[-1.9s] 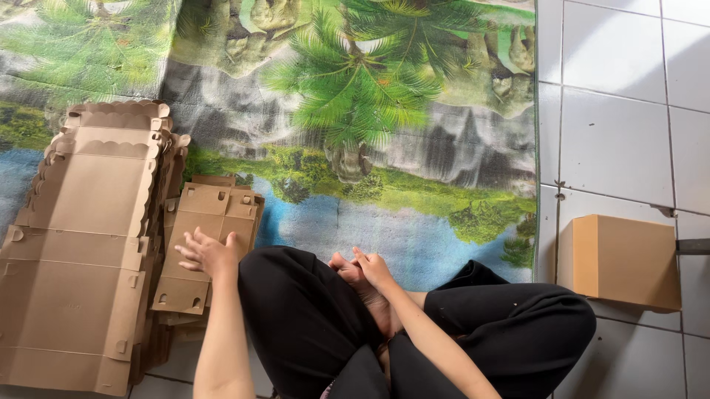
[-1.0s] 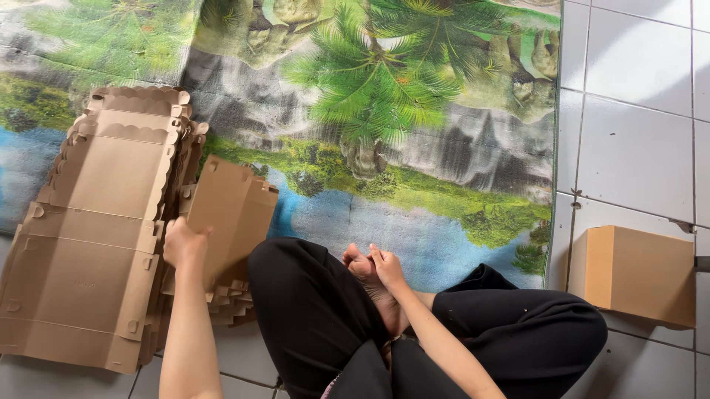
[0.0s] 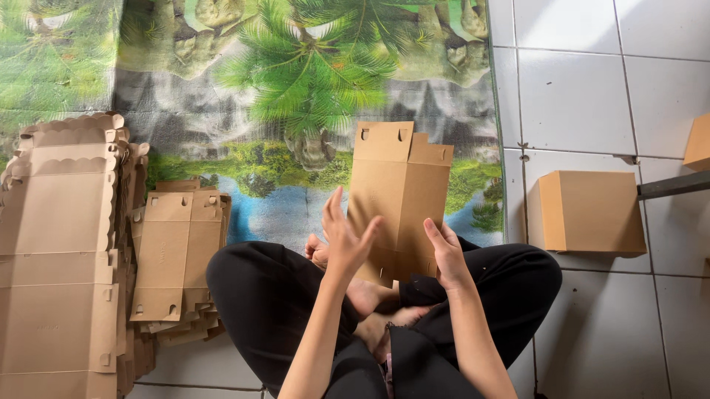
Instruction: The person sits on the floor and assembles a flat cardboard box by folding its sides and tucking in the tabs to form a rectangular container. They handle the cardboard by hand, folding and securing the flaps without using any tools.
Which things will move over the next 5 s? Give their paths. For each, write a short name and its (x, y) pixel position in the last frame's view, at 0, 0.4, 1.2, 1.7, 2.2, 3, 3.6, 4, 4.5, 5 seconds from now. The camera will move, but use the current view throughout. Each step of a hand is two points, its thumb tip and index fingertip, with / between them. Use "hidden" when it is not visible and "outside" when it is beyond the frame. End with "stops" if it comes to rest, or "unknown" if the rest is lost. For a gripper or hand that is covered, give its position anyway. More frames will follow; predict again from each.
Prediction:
small brown cardboard box blank: (399, 202) (381, 211) (391, 226) (399, 227) (370, 176) (396, 191) (392, 204) (386, 192) stops
left hand: (382, 217)/(339, 187) (392, 248)/(374, 196) (326, 218)/(334, 228) (392, 239)/(357, 202) (276, 210)/(272, 202) (381, 233)/(400, 227) (386, 262)/(393, 247) (390, 259)/(388, 235) stops
right hand: (426, 218)/(418, 214) (421, 251)/(380, 222) (453, 228)/(451, 204) (429, 254)/(418, 237) (486, 227)/(512, 194) (437, 242)/(433, 235) (409, 261)/(398, 232) (405, 252)/(392, 217) (413, 237)/(411, 214) (412, 238)/(420, 210)

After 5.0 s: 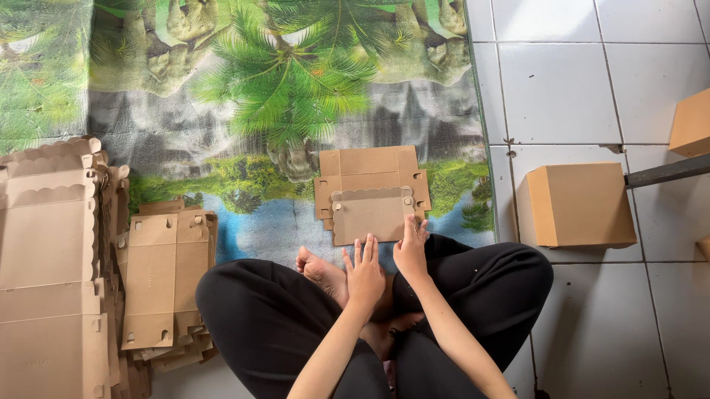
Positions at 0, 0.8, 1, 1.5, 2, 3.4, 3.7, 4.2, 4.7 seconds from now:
right hand: (403, 245)/(409, 216) (398, 247)/(393, 211) (404, 247)/(399, 209) (400, 249)/(394, 218) (399, 244)/(393, 210) (402, 243)/(392, 205) (403, 259)/(393, 227) (405, 266)/(397, 236) (403, 256)/(395, 227)

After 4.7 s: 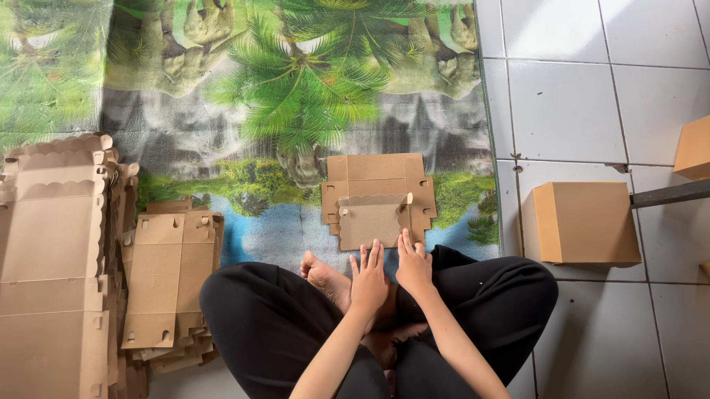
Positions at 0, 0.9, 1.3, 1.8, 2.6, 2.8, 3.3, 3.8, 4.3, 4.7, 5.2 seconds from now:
left hand: (384, 280)/(381, 246) (384, 280)/(381, 245) (383, 280)/(381, 245) (383, 280)/(381, 246) (372, 276)/(381, 247) (364, 271)/(363, 241) (361, 273)/(351, 240) (362, 277)/(361, 248) (359, 266)/(358, 260) (358, 270)/(363, 250) (357, 270)/(362, 249)
right hand: (409, 266)/(401, 237) (410, 226)/(412, 194) (409, 227)/(406, 196) (409, 229)/(408, 203) (401, 268)/(405, 241) (406, 276)/(406, 248) (394, 275)/(405, 250) (392, 263)/(377, 240) (370, 246)/(353, 227) (366, 235)/(352, 206) (371, 246)/(351, 226)

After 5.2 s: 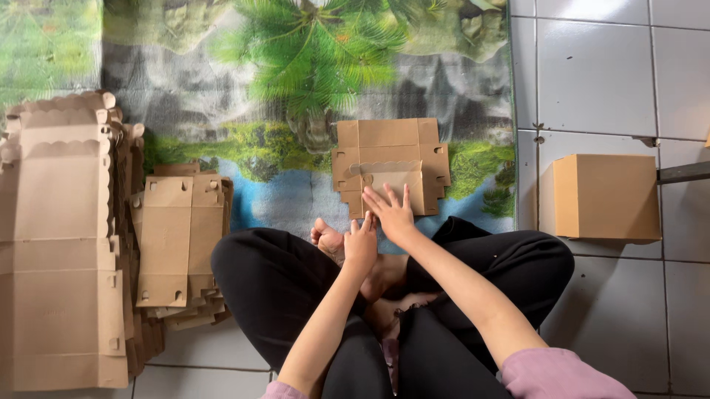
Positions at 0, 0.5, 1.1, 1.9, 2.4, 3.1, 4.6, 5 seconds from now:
right hand: (384, 215)/(364, 195) (373, 209)/(352, 181) (376, 191)/(365, 172) (372, 213)/(368, 181) (423, 192)/(427, 169) (422, 190)/(420, 153) (421, 195)/(422, 174) (384, 197)/(393, 172)

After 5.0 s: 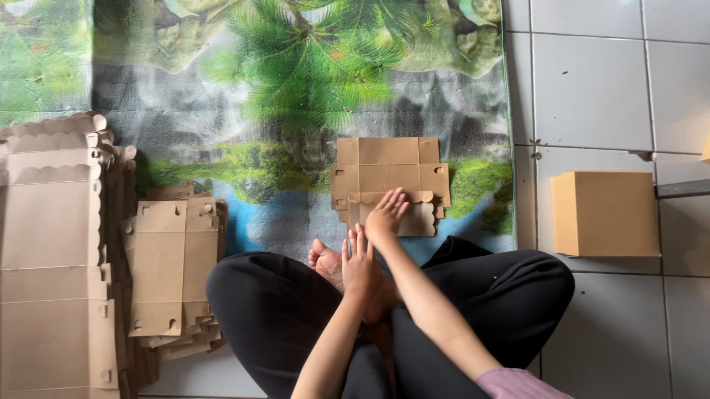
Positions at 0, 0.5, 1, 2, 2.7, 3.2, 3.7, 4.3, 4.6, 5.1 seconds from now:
left hand: (374, 264)/(370, 235) (374, 262)/(372, 230) (375, 263)/(372, 231) (374, 263)/(371, 230) (373, 263)/(370, 229) (373, 263)/(370, 229) (372, 263)/(370, 228) (364, 259)/(354, 225) (368, 261)/(360, 228) (372, 264)/(358, 230)
right hand: (383, 216)/(392, 191) (396, 222)/(379, 189) (393, 214)/(402, 183) (424, 212)/(411, 180) (428, 239)/(434, 206) (417, 244)/(409, 209) (418, 220)/(409, 186) (415, 254)/(412, 222) stops

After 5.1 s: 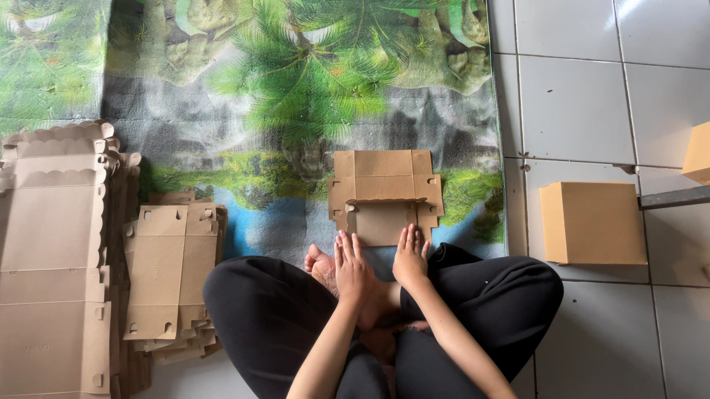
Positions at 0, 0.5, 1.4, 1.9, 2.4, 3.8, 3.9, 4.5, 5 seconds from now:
small brown cardboard box blank: (385, 198) (384, 199) (385, 198) (386, 197) (385, 197) (386, 199) (386, 199) (389, 205) (413, 199)
left hand: (366, 268)/(353, 234) (365, 268)/(354, 237) (372, 268)/(371, 244) (371, 267)/(371, 244) (368, 266)/(369, 248) (363, 263)/(365, 248) (362, 263)/(366, 248) (358, 271)/(360, 249) (358, 272)/(344, 239)
right hand: (405, 261)/(406, 230) (404, 261)/(406, 231) (382, 260)/(359, 237) (374, 245)/(356, 222) (370, 239)/(355, 209) (415, 245)/(426, 230) (410, 244)/(424, 232) (413, 250)/(419, 250) (462, 223)/(459, 219)

